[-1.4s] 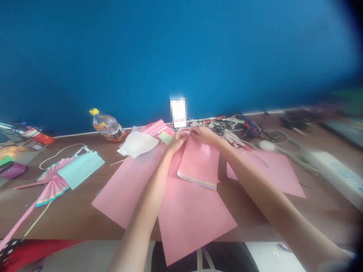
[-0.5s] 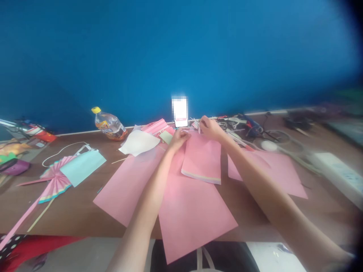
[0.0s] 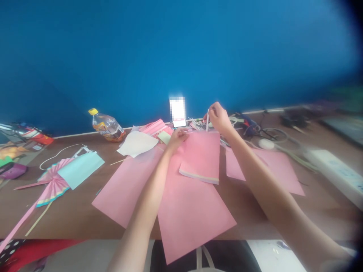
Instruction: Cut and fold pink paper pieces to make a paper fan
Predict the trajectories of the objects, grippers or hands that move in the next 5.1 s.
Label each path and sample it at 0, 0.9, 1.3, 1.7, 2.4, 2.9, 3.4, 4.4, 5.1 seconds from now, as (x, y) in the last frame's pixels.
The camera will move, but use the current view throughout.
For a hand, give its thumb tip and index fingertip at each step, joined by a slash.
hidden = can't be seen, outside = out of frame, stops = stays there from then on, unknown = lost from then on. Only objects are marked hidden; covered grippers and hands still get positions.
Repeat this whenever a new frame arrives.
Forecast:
pink paper sheet with striped edge: (201, 156) (204, 154) (204, 155) (198, 158) (197, 157) (196, 161) (196, 161) (183, 157) (189, 162)
white tape backing strip: (207, 121) (233, 112) (202, 122) hidden hidden hidden hidden hidden hidden
left hand: (189, 135)/(189, 131) (188, 135)/(189, 132) (189, 136)/(189, 132) (188, 136)/(189, 130) (168, 135)/(168, 130) (189, 135)/(189, 134) (166, 134)/(166, 131) (181, 148)/(179, 144) (174, 140)/(176, 135)
right hand: (210, 111)/(209, 111) (236, 98)/(236, 98) (205, 123)/(204, 124) (199, 136)/(196, 134) (201, 135)/(196, 134) (197, 138)/(195, 138) (199, 140)/(191, 136) (196, 140)/(191, 134) (197, 140)/(192, 139)

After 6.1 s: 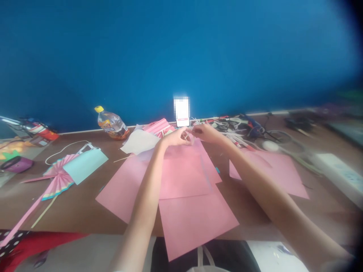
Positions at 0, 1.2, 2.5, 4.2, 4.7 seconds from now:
pink paper sheet with striped edge: (183, 165) (187, 159) (190, 156) (197, 153) (197, 153)
narrow pale green paper strip: (189, 132) (202, 124) (197, 123) (189, 130) (190, 130)
left hand: (192, 144)/(192, 134) (185, 137)/(186, 134) (185, 136)/(187, 134) (186, 133)/(187, 128) (184, 133)/(188, 129)
right hand: (194, 133)/(196, 136) (204, 124)/(198, 123) (200, 123)/(202, 128) (194, 131)/(195, 135) (194, 131)/(195, 136)

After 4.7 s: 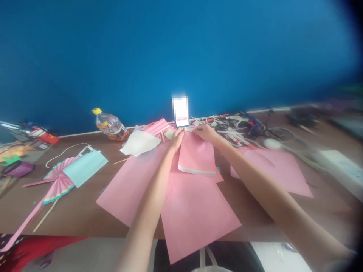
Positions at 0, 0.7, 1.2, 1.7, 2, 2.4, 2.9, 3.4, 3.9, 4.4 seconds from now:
pink paper sheet with striped edge: (197, 153) (197, 152) (199, 153) (199, 153) (198, 153) (198, 154) (198, 154) (201, 155) (205, 156) (206, 157)
left hand: (184, 133)/(187, 128) (184, 129)/(186, 132) (187, 129)/(187, 135) (189, 132)/(189, 130) (187, 131)/(188, 129) (186, 133)/(187, 129) (187, 133)/(188, 130) (189, 135)/(189, 127) stops

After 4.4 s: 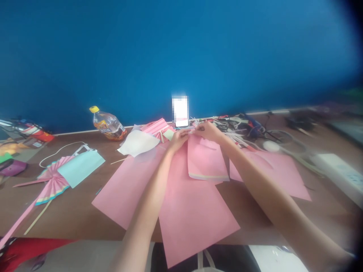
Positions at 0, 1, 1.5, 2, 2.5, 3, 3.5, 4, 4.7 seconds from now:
narrow pale green paper strip: (192, 131) (193, 133) (193, 133) (193, 134) (194, 135) (198, 135) (198, 136) (201, 137) (201, 136)
left hand: (190, 136)/(192, 129) (192, 137)/(194, 131) (192, 138)/(194, 132) (192, 136)/(193, 133) (189, 135)/(191, 131) (189, 135)/(192, 133) (187, 135)/(191, 135) (193, 138)/(194, 136) (194, 137)/(195, 137)
right hand: (193, 132)/(199, 135) (194, 135)/(199, 138) (194, 135)/(199, 138) (194, 136)/(198, 139) (200, 139)/(202, 138) (206, 137)/(212, 139) (209, 136)/(209, 138) (208, 135)/(208, 137) (208, 134)/(209, 135)

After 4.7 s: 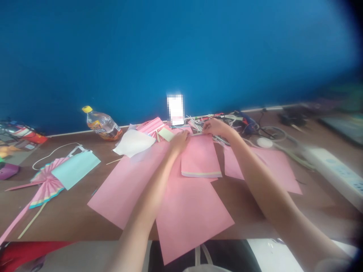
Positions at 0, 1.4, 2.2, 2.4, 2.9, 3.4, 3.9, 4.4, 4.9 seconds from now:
pink paper sheet with striped edge: (200, 156) (199, 157) (199, 157) (199, 157) (200, 157) (200, 156) (194, 151) (203, 153) (211, 151)
left hand: (189, 135)/(190, 135) (189, 134)/(189, 135) (189, 135)/(189, 134) (190, 135)/(189, 134) (190, 135)/(189, 135) (190, 135)/(189, 135) (190, 131)/(187, 125) (190, 135)/(190, 138) (195, 135)/(194, 137)
right hand: (203, 133)/(205, 133) (210, 134)/(206, 135) (211, 135)/(206, 135) (211, 135)/(206, 136) (209, 135)/(208, 134) (208, 132)/(213, 135) (207, 131)/(209, 132) (202, 128)/(203, 129) (197, 127)/(201, 128)

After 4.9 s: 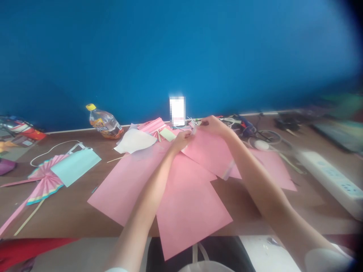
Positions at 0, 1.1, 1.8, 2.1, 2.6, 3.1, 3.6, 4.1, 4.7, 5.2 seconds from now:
pink paper sheet with striped edge: (210, 152) (211, 144) (210, 143) (209, 145) (209, 147) (209, 146) (210, 145) (211, 146) stops
narrow pale green paper strip: (195, 130) (197, 128) stops
left hand: (196, 135)/(194, 138) (192, 136)/(193, 128) (191, 136)/(194, 133) (192, 136)/(192, 139) (191, 136)/(193, 138) (191, 136)/(192, 138) (190, 134)/(189, 139) (191, 134)/(188, 139) (192, 135)/(190, 140) (193, 139)/(194, 139)
right hand: (198, 128)/(202, 130) (206, 121)/(207, 122) (206, 119)/(207, 119) (201, 123)/(201, 118) (201, 124)/(200, 119) (202, 124)/(201, 117) (204, 122)/(204, 117) (203, 121)/(202, 117) (203, 125)/(201, 113) (203, 125)/(202, 114)

